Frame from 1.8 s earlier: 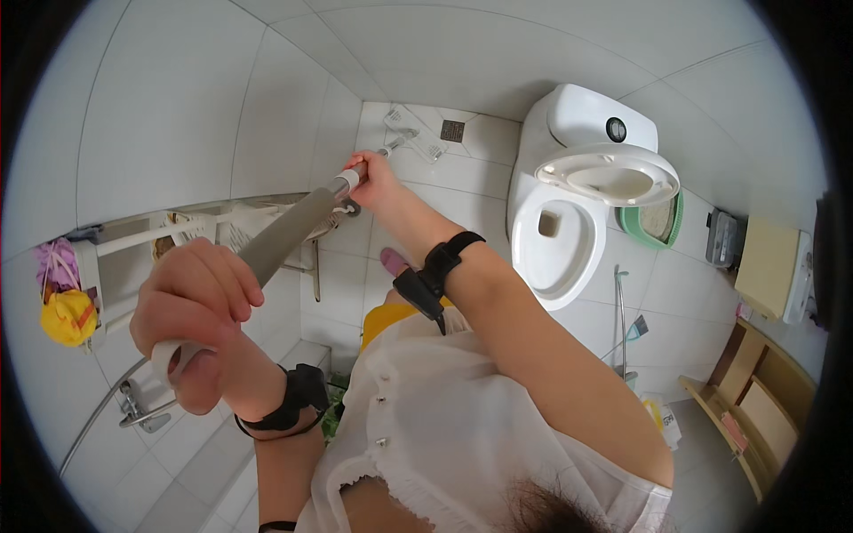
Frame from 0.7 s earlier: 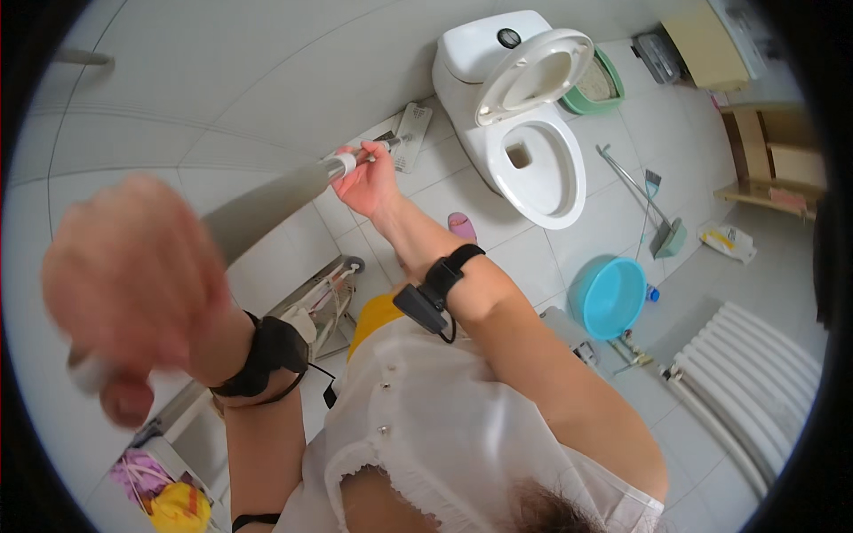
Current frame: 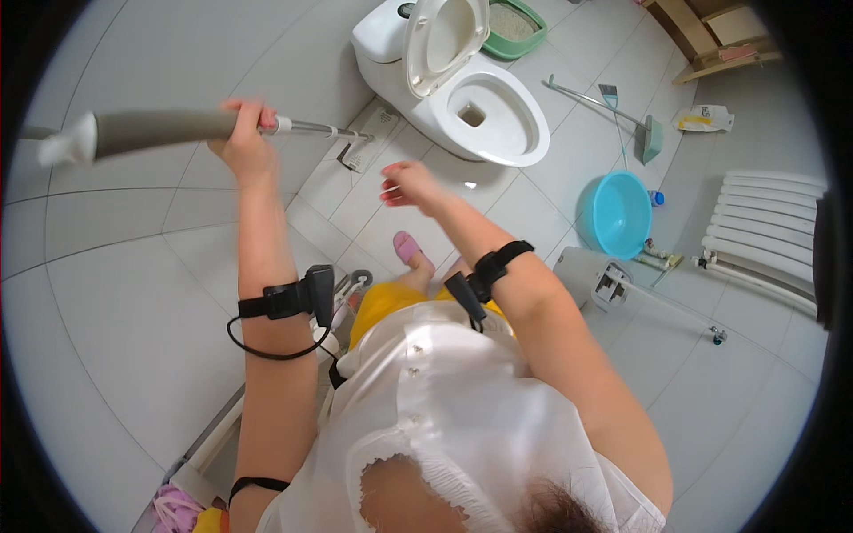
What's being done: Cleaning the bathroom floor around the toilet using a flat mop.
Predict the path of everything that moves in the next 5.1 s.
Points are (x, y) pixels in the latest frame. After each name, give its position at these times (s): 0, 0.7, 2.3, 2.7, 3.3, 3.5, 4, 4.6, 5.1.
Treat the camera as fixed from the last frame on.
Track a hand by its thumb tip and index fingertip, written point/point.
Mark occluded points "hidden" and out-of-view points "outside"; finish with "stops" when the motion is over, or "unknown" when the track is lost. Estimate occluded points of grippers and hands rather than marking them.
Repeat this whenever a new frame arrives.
flat mop with metal pole: (273, 125) (385, 101) (499, 17) (573, 52) (658, 153) (641, 213) (603, 256) (619, 237) (660, 192)
right hand: (384, 169)/(382, 173) (450, 192)/(453, 158) (489, 89)/(486, 83) (554, 40)/(556, 52) (635, 127)/(639, 141) (651, 198)/(648, 207) (630, 276)/(624, 284) (645, 251)/(640, 258) (660, 177)/(652, 179)

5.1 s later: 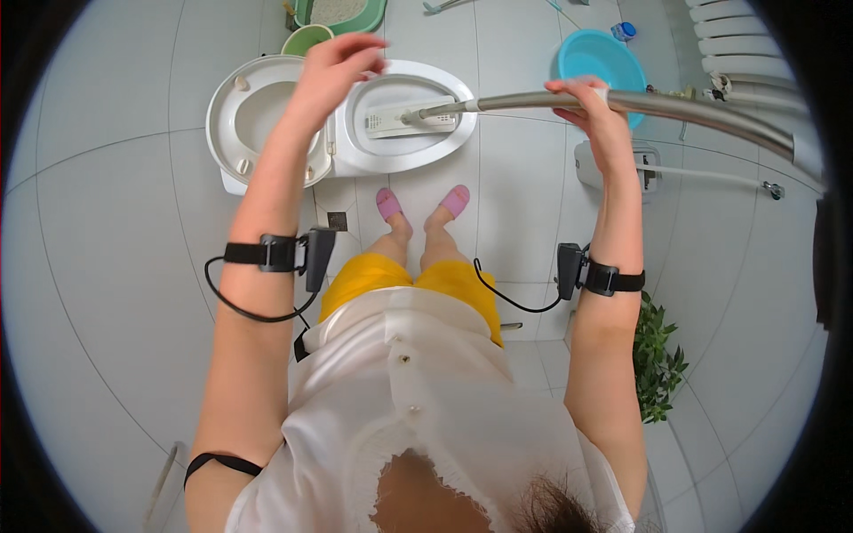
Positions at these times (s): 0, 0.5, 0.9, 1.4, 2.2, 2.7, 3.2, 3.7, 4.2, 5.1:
flat mop with metal pole: (593, 100) (607, 159) (579, 133) (507, 103) (505, 131) (479, 67) (401, 9) (365, 21) (378, 31) (420, 53)
left hand: (375, 49)/(383, 44) (335, 79)/(343, 76) (366, 137)/(371, 136) (391, 140)/(391, 142) (400, 140)/(397, 139) (377, 127)/(375, 126) (291, 129)/(293, 114) (252, 150)/(252, 129) (247, 146)/(257, 132) (249, 148)/(261, 132)
right hand: (579, 81)/(573, 89) (625, 148)/(617, 150) (622, 121)/(615, 127) (626, 61)/(631, 88) (656, 122)/(668, 147) (529, 22)/(538, 42) (345, 48)/(361, 56) (308, 65)/(326, 74) (327, 46)/(343, 59) (374, 46)/(384, 60)

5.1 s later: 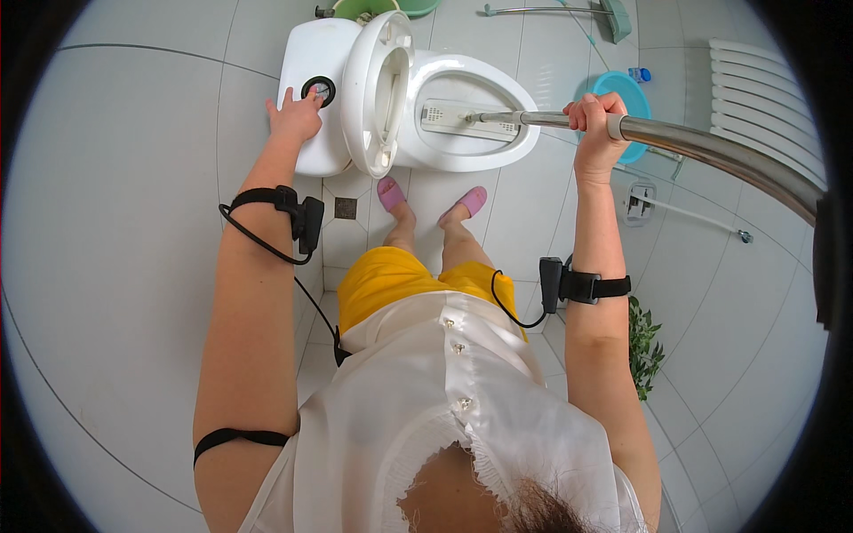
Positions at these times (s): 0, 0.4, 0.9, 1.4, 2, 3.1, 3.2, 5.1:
flat mop with metal pole: (633, 131) (632, 139) (630, 156) (648, 171) (581, 96) (476, 303) (473, 303) (485, 79)
left hand: (307, 112)/(319, 95) (307, 114)/(318, 96) (306, 115)/(316, 92) (284, 137)/(280, 120) (629, 156)/(625, 111) (543, 499)/(497, 488) (541, 500)/(496, 488) unknown
right hand: (588, 93)/(594, 111) (596, 104)/(600, 121) (599, 123)/(604, 140) (610, 138)/(613, 153) (562, 89)/(565, 92) (452, 181)/(452, 185) (450, 181)/(450, 185) (487, 112)/(493, 98)

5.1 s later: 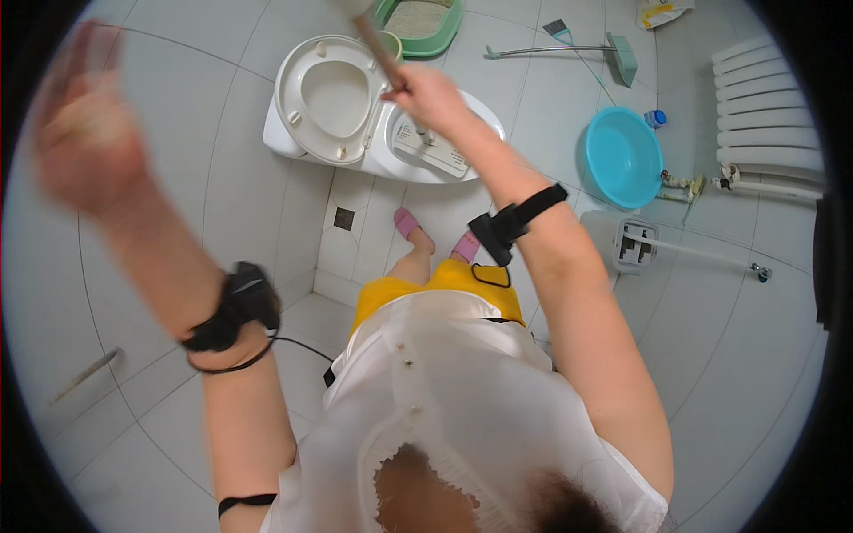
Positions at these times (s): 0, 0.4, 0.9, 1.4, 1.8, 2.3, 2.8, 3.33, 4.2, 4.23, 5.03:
flat mop with metal pole: (388, 67) (461, 72) (552, 76) (611, 165) (697, 281) (710, 378) (707, 370) (718, 356) (745, 329) (746, 329) (696, 325)
white faucet hose: (697, 256) (697, 256) (697, 256) (697, 256) (697, 256) (697, 256) (697, 256) (688, 247) (702, 215) (705, 215) (704, 243)
right hand: (391, 95)/(400, 85) (456, 30)/(479, 32) (532, 26)/(545, 46) (559, 116)/(560, 138) (707, 245)/(692, 269) (744, 380)/(730, 386) (743, 370)/(730, 374) (730, 354)/(721, 359) (759, 328)/(751, 335) (759, 326)/(751, 332) (681, 259)/(674, 266)

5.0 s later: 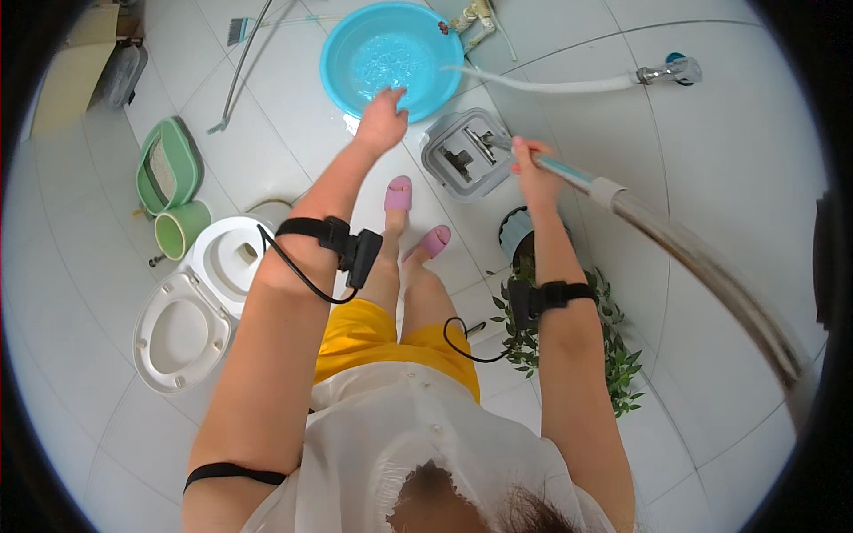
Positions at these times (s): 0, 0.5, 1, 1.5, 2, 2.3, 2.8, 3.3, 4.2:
flat mop with metal pole: (620, 204) (659, 184) (676, 206) (654, 219) (647, 225) (647, 181) (667, 195) (682, 157) (678, 174)
left hand: (407, 109)/(407, 85) (529, 195)/(493, 160) (532, 202)/(492, 167) (525, 197)/(488, 161) (460, 203)/(458, 188) (417, 212)/(418, 200) (394, 215)/(396, 204) (384, 197)/(387, 184) (356, 195)/(363, 182)
right hand: (526, 138)/(529, 148) (723, 171)/(698, 193) (749, 206)/(719, 223) (689, 222)/(668, 228) (631, 204)/(633, 208) (531, 162)/(539, 171) (506, 169)/(514, 168) (541, 144)/(545, 151) (684, 145)/(675, 154)

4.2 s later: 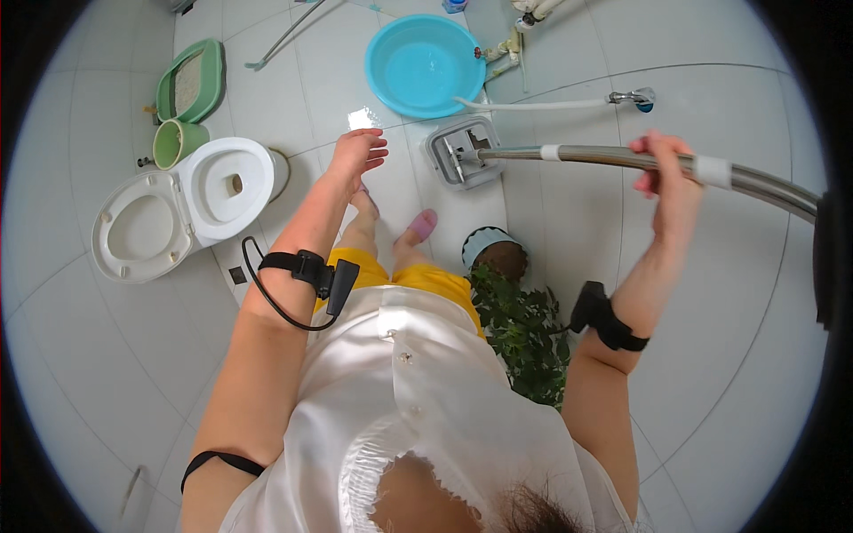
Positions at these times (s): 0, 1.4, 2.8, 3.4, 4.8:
flat mop with metal pole: (633, 159) (678, 163) (648, 161) (637, 155) (637, 155)
left hand: (375, 135)/(382, 130) (400, 135)/(407, 130) (379, 150)/(385, 145) (342, 160)/(349, 153) (256, 25)/(263, 25)
right hand: (637, 131)/(632, 142) (749, 158)/(741, 167) (553, 133)/(558, 132) (481, 119)/(478, 118) outside

